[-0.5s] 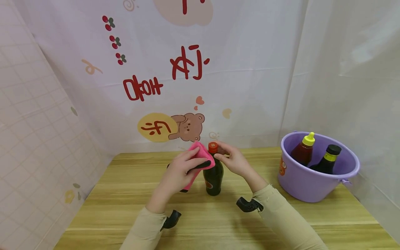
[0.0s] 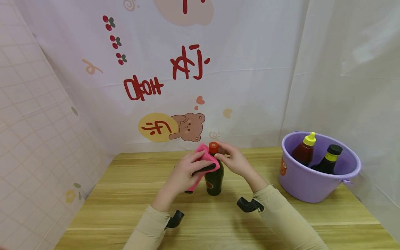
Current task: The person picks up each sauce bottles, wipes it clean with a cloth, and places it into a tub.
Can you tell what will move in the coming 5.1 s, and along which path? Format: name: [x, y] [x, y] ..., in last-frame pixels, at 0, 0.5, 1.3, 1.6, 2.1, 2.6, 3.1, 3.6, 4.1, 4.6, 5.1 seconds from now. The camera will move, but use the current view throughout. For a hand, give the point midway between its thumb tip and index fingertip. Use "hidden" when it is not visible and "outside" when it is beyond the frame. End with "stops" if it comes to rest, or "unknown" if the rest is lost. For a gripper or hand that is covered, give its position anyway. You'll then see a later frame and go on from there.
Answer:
dark sauce bottle with red cap: [214, 173] [214, 172] [214, 173] [214, 172] [214, 172] [214, 172] [214, 172] [220, 171] [245, 149] [288, 124] [322, 121]
pink cleaning cloth: [200, 167] [197, 176] [195, 185] [196, 195] [195, 194] [194, 195] [184, 192] [183, 190] [188, 186] [197, 187] [203, 190]
left hand: [209, 169] [206, 179] [203, 188] [205, 197] [208, 198] [203, 197] [193, 191] [190, 188] [195, 184] [206, 186] [213, 191]
right hand: [214, 150] [214, 150] [215, 150] [214, 149] [214, 149] [213, 150] [211, 150] [220, 149] [252, 124] [305, 93] [345, 87]

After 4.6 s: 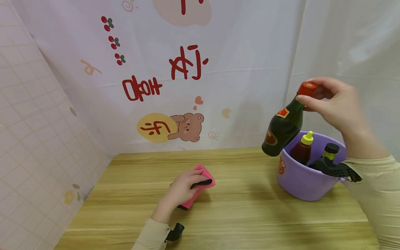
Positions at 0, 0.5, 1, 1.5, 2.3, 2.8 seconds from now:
dark sauce bottle with red cap: [286, 123] [319, 121] [316, 139] [309, 150] [305, 156] [304, 158]
pink cleaning cloth: [196, 186] [203, 189] [204, 190] [201, 191] stops
left hand: [205, 185] [213, 190] [215, 194] [212, 193] stops
right hand: [302, 93] [341, 87] [331, 112] [320, 130] [312, 143] [310, 145]

